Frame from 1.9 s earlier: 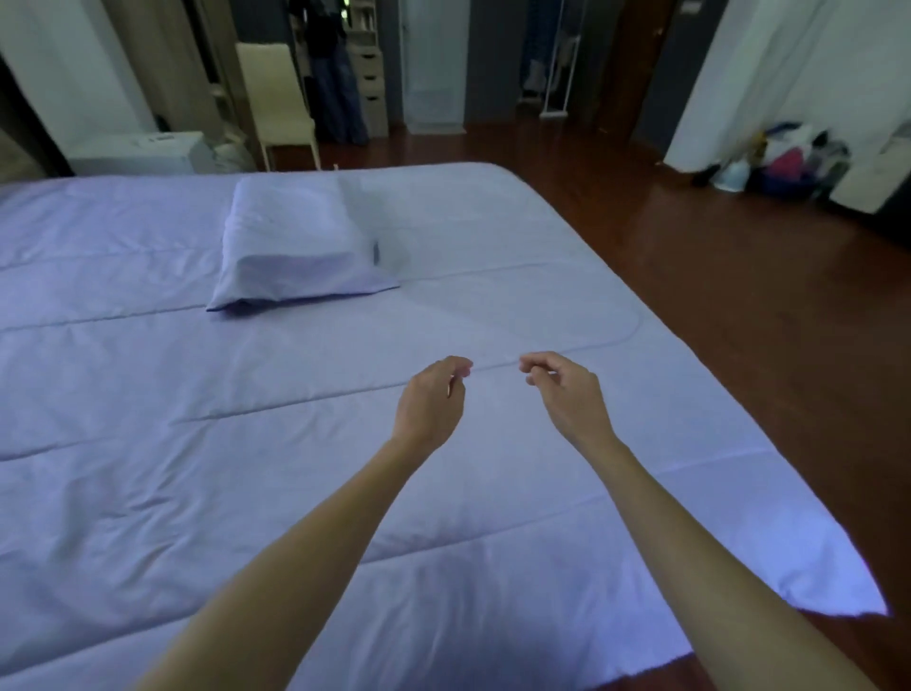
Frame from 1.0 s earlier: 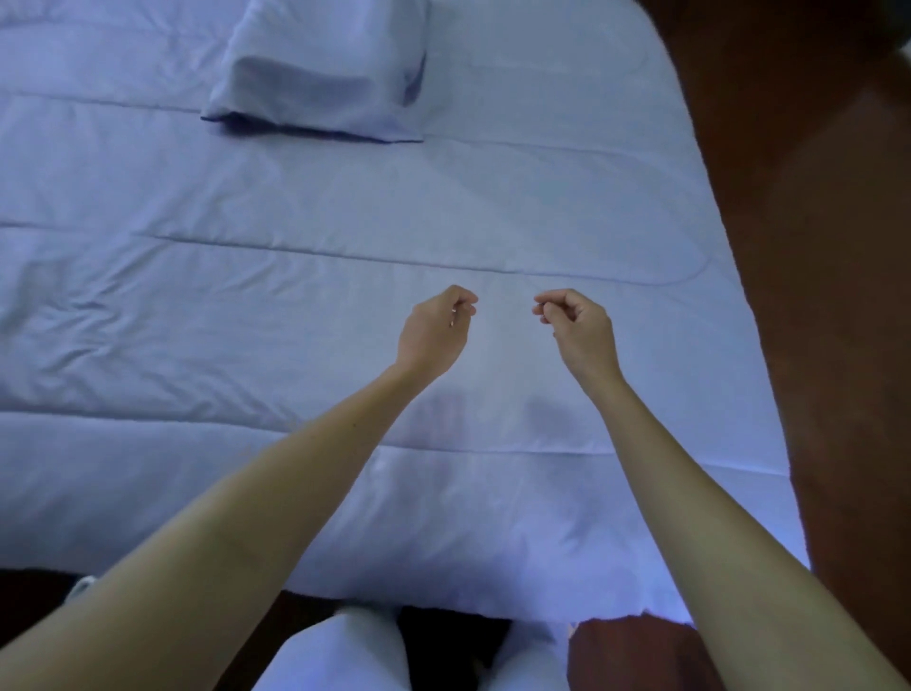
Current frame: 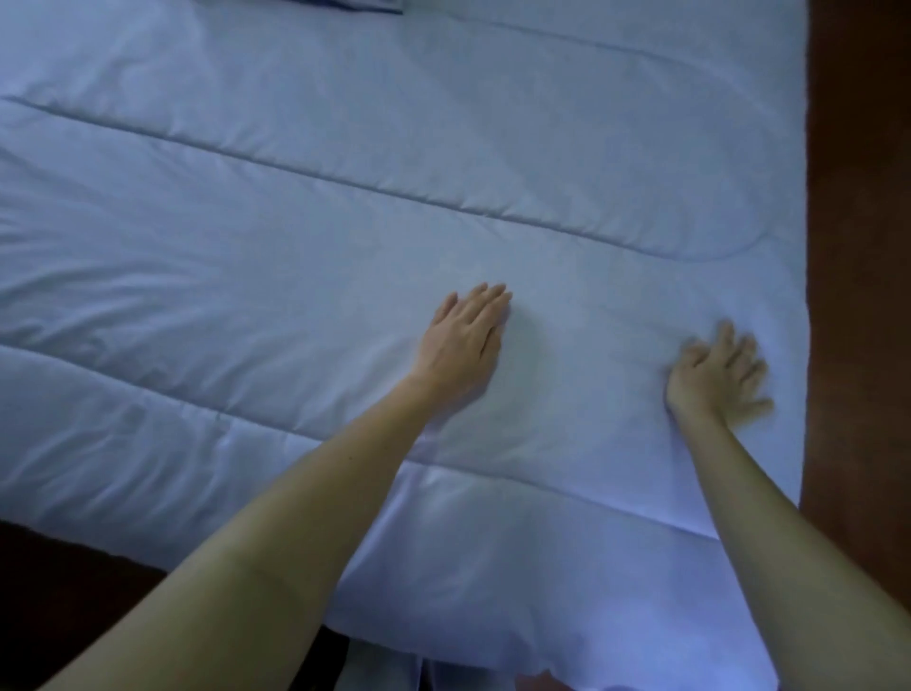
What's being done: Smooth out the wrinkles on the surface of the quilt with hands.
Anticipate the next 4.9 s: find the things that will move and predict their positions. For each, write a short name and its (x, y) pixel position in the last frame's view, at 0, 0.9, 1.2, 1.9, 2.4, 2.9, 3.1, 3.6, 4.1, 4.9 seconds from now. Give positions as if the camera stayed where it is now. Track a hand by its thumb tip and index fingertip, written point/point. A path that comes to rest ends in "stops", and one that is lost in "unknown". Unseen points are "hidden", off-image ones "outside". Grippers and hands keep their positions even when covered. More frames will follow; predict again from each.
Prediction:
left hand: (491, 331)/(495, 301) (325, 396)/(288, 358) (457, 500)/(458, 444) (779, 370)/(787, 336) unknown
right hand: (698, 343)/(731, 325) (726, 529)/(759, 514) (534, 546)/(557, 500) outside unknown

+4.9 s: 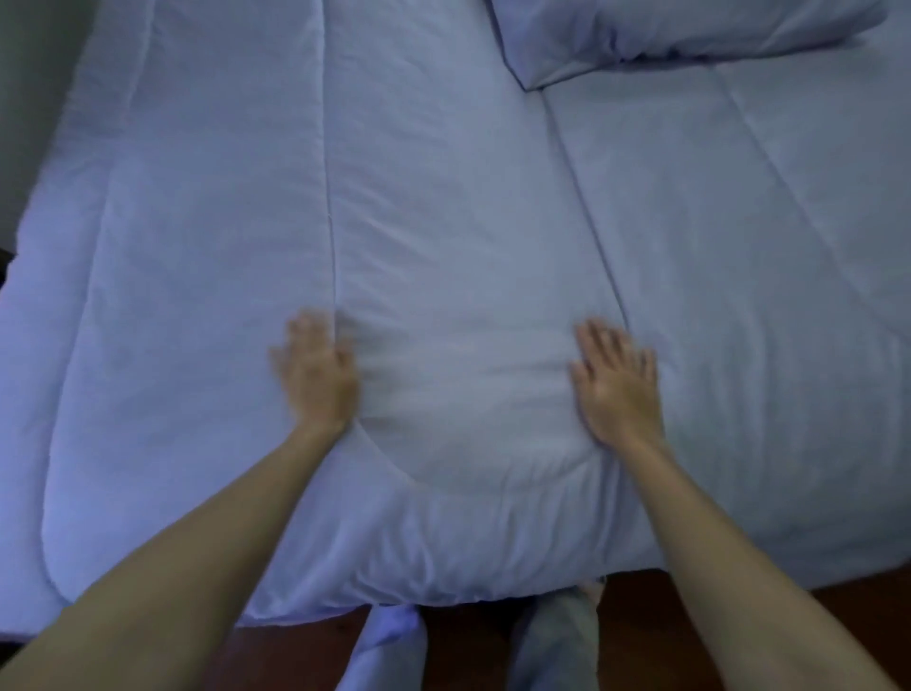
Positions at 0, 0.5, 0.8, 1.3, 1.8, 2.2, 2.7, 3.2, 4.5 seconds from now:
left hand: (335, 342)/(316, 320) (655, 341)/(633, 308) (491, 341)/(457, 320) (754, 297)/(713, 275) (757, 264)/(733, 239) outside (811, 265)/(773, 243) outside/(897, 293) outside
right hand: (578, 365)/(585, 330) (856, 330)/(864, 329) (635, 312)/(622, 282) outside (885, 323)/(871, 296) outside outside outside unknown

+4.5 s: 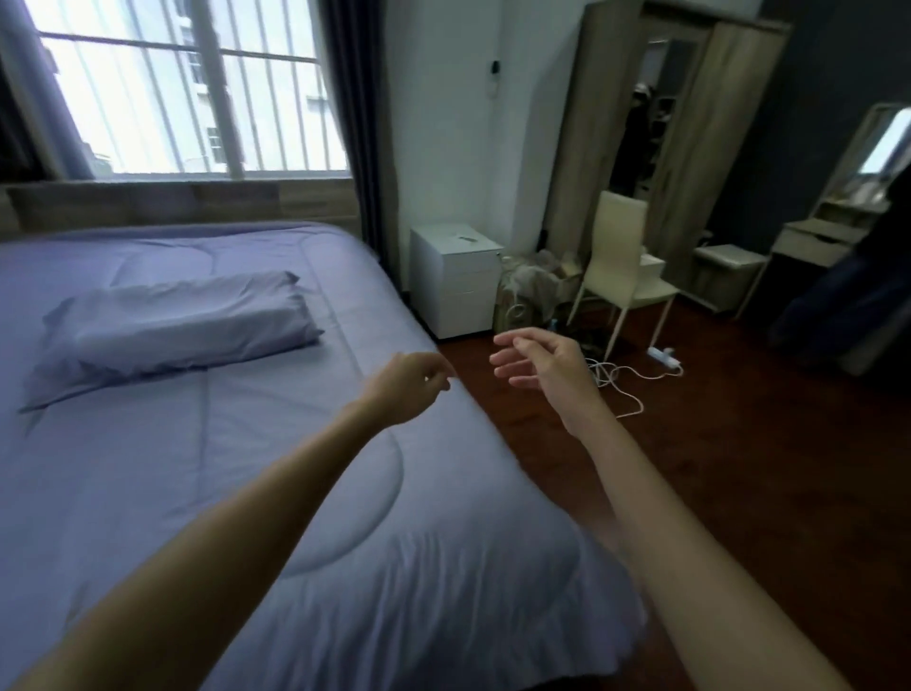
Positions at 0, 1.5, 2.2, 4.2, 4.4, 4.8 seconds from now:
left hand: (454, 367)/(468, 376) (633, 263)/(629, 253) (541, 292)/(542, 282) (369, 384)/(350, 406) (412, 441)/(411, 470) (401, 412)/(403, 427)
right hand: (528, 339)/(505, 344) (663, 258)/(655, 249) (561, 262)/(545, 249) (341, 326)/(338, 326) (343, 342)/(331, 343) (360, 360)/(342, 366)

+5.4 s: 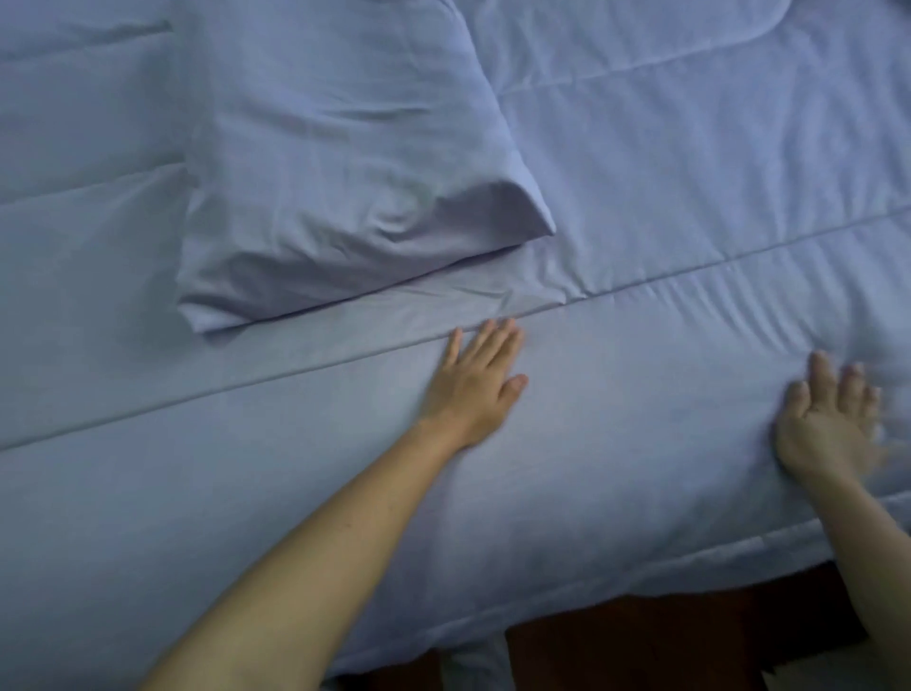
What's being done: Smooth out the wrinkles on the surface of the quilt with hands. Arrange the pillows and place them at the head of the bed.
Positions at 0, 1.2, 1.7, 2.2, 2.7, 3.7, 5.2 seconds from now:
lavender pillow: (342, 142) (342, 142) (342, 142) (342, 142) (342, 142) (342, 142) (420, 392)
left hand: (508, 377)/(501, 332) (547, 306)/(542, 303) (859, 256)/(808, 227) (651, 264)/(601, 243) (811, 220)/(761, 190) (418, 110)/(408, 87) (311, 629)/(270, 598)
right hand: (803, 377)/(830, 355) (654, 349)/(653, 304) outside (757, 218)/(733, 192) outside (744, 120)/(728, 112) (658, 544)/(699, 553)

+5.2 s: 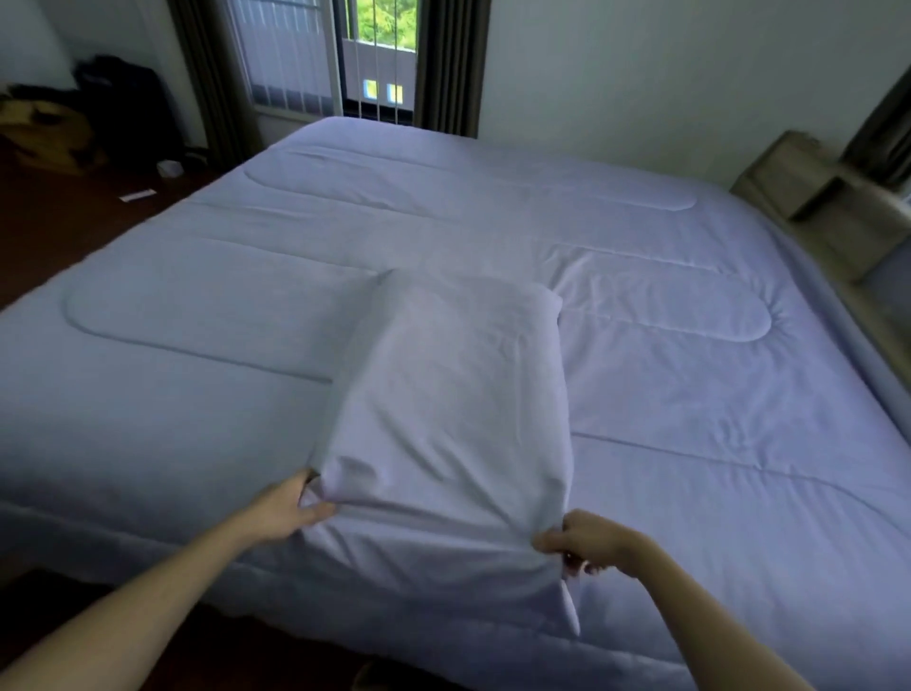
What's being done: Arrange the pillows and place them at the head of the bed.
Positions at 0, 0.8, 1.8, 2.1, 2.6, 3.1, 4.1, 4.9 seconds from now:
lavender pillow: (448, 420) (460, 449) (484, 453) (475, 453) (474, 447) (457, 424) (452, 442) (752, 372)
left hand: (338, 503)/(318, 487) (376, 399)/(370, 375) (434, 303)/(430, 287) (417, 298)/(412, 281) (373, 366)/(354, 377) (326, 502)/(307, 514) (379, 396)/(346, 414) (781, 357)/(736, 378)
right hand: (536, 540)/(556, 555) (514, 397)/(521, 375) (470, 338)/(474, 325) (483, 309)/(489, 294) (528, 393)/(552, 417) (531, 541)/(542, 562) (517, 413)/(528, 430) outside

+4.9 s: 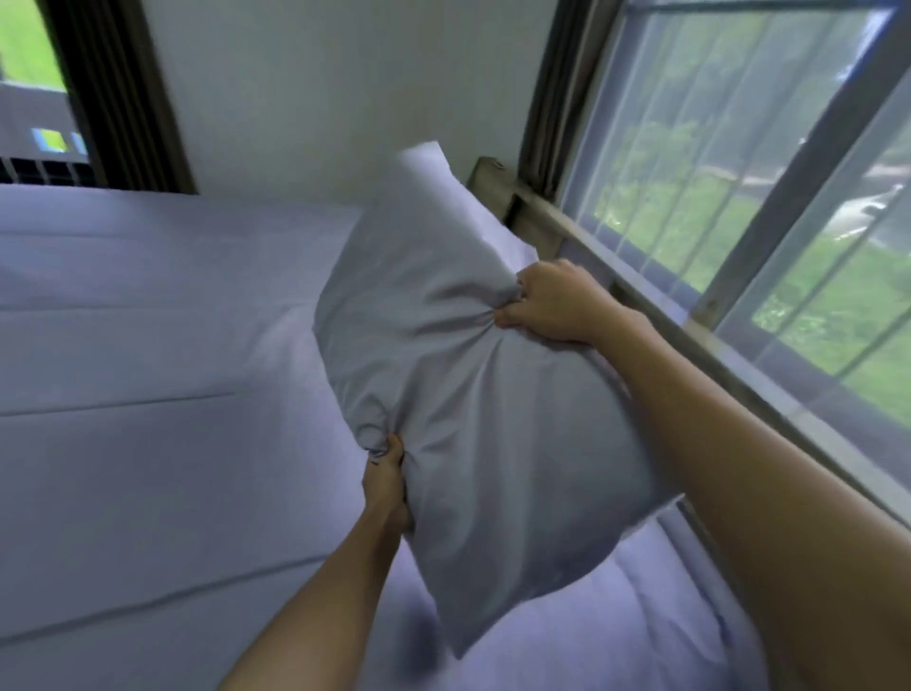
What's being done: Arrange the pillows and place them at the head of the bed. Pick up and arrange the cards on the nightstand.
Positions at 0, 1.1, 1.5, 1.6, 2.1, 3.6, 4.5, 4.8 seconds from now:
lavender pillow: (477, 392) (623, 433) (632, 418) (620, 409) stops
left hand: (403, 420)/(399, 441) (658, 516)/(643, 526) (650, 458)/(646, 461) (663, 433)/(669, 434) outside unknown
right hand: (497, 317)/(522, 312) (723, 346)/(748, 347) (787, 392)/(796, 381) (826, 416)/(820, 408) outside unknown

